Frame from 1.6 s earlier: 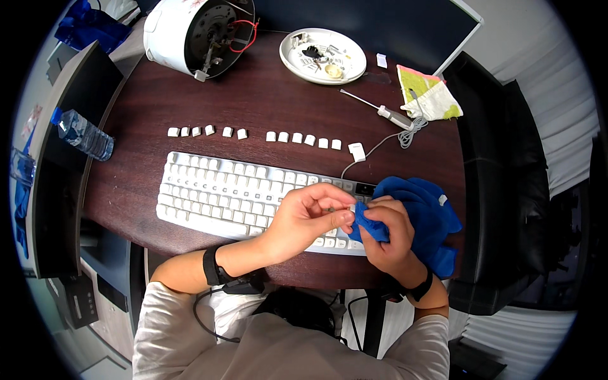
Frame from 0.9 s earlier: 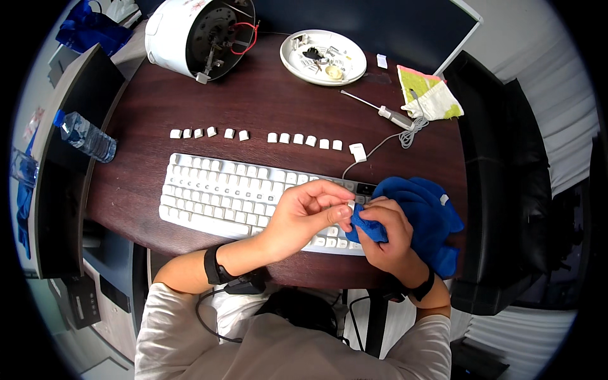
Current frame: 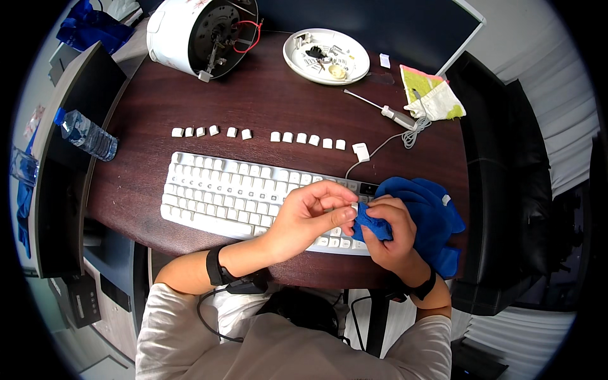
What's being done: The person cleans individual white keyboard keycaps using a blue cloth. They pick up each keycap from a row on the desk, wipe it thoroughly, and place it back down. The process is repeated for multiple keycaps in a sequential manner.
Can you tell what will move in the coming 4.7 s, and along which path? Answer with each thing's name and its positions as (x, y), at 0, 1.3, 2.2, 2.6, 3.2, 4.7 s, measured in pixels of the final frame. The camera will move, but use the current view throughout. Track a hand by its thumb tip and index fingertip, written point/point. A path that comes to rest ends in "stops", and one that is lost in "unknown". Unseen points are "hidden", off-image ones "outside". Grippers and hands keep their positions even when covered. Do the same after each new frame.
blue cloth: (421, 219) (413, 225) (421, 226) (434, 221) (456, 265) (426, 219)
left hand: (347, 212)/(355, 200) (361, 211)/(368, 201) (360, 221)/(366, 196) (284, 347)/(119, 92) (427, 237)/(467, 67) (357, 220)/(364, 212)
right hand: (360, 223)/(368, 210) (375, 221)/(382, 208) (361, 222)/(370, 207) (352, 218)/(368, 204) (352, 216)/(368, 203) (349, 226)/(364, 208)

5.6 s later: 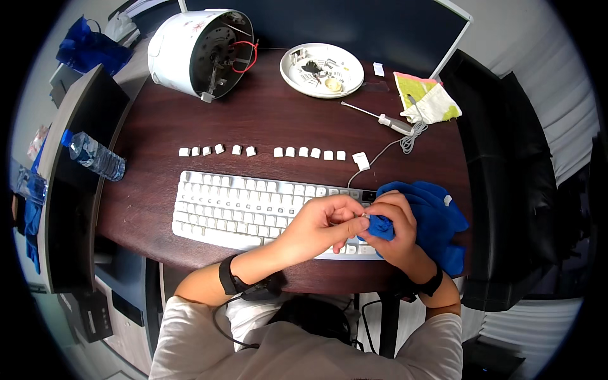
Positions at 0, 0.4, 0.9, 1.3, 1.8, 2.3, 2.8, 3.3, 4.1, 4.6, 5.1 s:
white keycap: (366, 216) (367, 215) (362, 217) (361, 220) (355, 215) (357, 219) (359, 215) (362, 210) (359, 212) (357, 211) (353, 200)
left hand: (362, 223)/(365, 220) (364, 223)/(362, 222) (363, 225)/(357, 222) (363, 228)/(352, 223) (358, 226)/(348, 221) (358, 230)/(349, 224) (357, 230)/(352, 224) (357, 221)/(362, 203) (355, 217)/(364, 215) (355, 214)/(363, 219) (349, 203)/(361, 198)
right hand: (355, 231)/(368, 209) (379, 218)/(387, 193) (366, 221)/(381, 202) (369, 216)/(378, 199) (368, 223)/(372, 205) (368, 220)/(371, 202) (367, 222)/(367, 206) (375, 215)/(382, 193) (368, 217)/(378, 201) (367, 218)/(375, 203) (364, 218)/(374, 204)

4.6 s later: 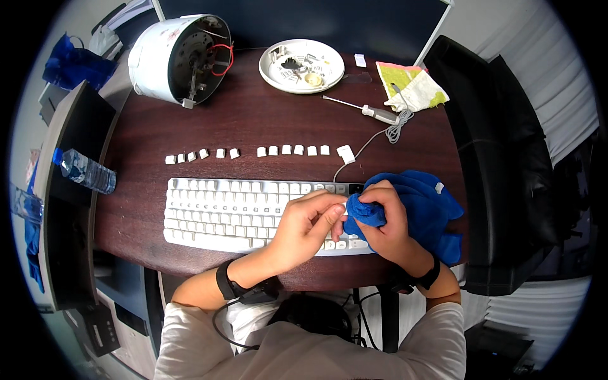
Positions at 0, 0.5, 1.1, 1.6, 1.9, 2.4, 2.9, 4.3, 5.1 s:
left hand: (341, 209)/(350, 213) (334, 198)/(347, 192) (340, 200)/(347, 194) (342, 207)/(348, 204) (342, 208)/(350, 204) (337, 198)/(343, 191) (343, 212)/(349, 196) (351, 217)/(354, 205) (344, 214)/(348, 204)

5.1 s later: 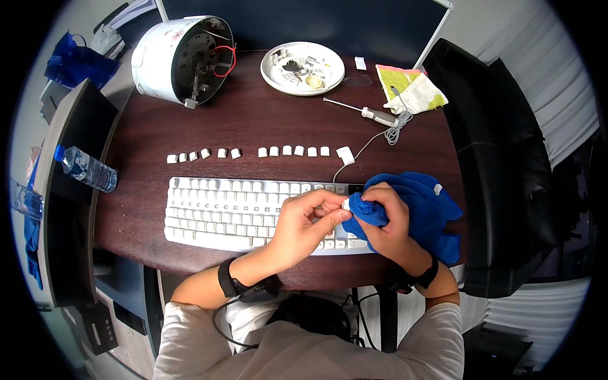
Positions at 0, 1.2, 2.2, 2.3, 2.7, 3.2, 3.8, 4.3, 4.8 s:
white keycap: (346, 204) (311, 169) (251, 153) (249, 154) (252, 155) (245, 152) stops
white keycap: (262, 152) (262, 152) (262, 152) (262, 152) (262, 152) (262, 152) (262, 152) (263, 152) (276, 145)
left hand: (344, 213)/(347, 204) (316, 176)/(314, 170) (238, 152)/(254, 146) (238, 154)/(252, 146) (248, 157)/(254, 149) (236, 153)/(246, 139) (229, 155)/(232, 144) (258, 157)/(260, 142) (279, 152)/(277, 142)
right hand: (355, 211)/(363, 197) (356, 224)/(353, 215) (360, 216)/(362, 202) (360, 216)/(362, 202) unknown

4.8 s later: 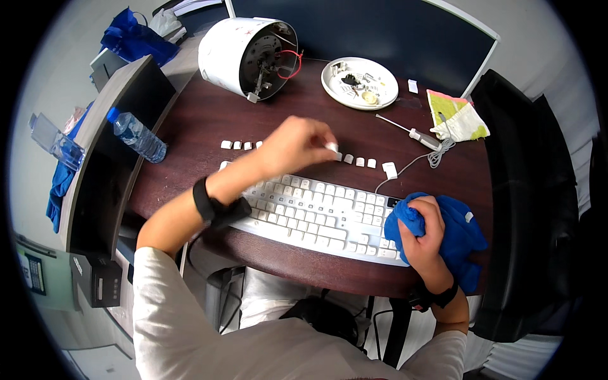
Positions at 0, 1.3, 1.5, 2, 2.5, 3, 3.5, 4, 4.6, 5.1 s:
blue cloth: (447, 233) (439, 225) stops
white keycap: (332, 147) (388, 229) (384, 227) (390, 230) (396, 237) (385, 212) (384, 213) (389, 226) stops
left hand: (331, 156)/(331, 146) (388, 239)/(390, 230) (387, 236)/(385, 229) (389, 239)/(387, 232) (389, 244)/(401, 230) (382, 217)/(395, 207) (384, 220)/(390, 216) (386, 231)/(394, 224) (386, 228)/(393, 217) (384, 233)/(388, 227)
right hand: (401, 216)/(410, 205) (396, 226)/(403, 214) (391, 231)/(399, 219) (395, 224)/(402, 212) (406, 212)/(417, 198) (398, 223)/(409, 210) (390, 229)/(399, 215) (401, 215)/(411, 202) (397, 223)/(410, 209) (391, 226)/(401, 213)

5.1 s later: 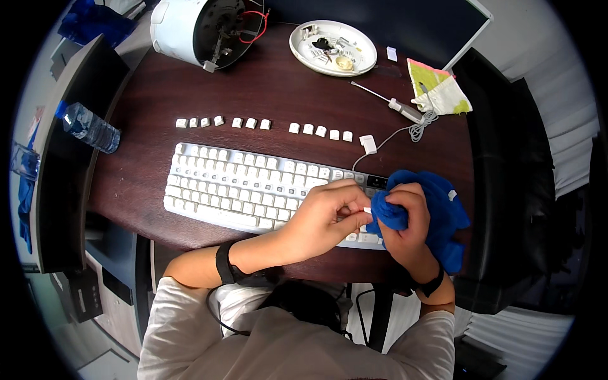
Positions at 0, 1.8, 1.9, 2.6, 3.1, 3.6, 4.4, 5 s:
white keycap: (368, 211) (366, 191) (366, 190) (375, 205) (374, 200) (373, 203) (374, 208) (281, 100)
left hand: (366, 219)/(371, 212) (365, 204)/(373, 188) (365, 205)/(372, 190) (375, 216)/(371, 205) (373, 211)/(370, 196) (377, 216)/(363, 206) (376, 221)/(369, 206) (279, 109)/(278, 100)
right hand: (373, 210)/(387, 198) (371, 208)/(383, 192) (372, 208)/(383, 192) (385, 202)/(394, 187) (385, 211)/(390, 190) (387, 216)/(392, 196) (385, 217)/(393, 196) (392, 216)/(395, 197)

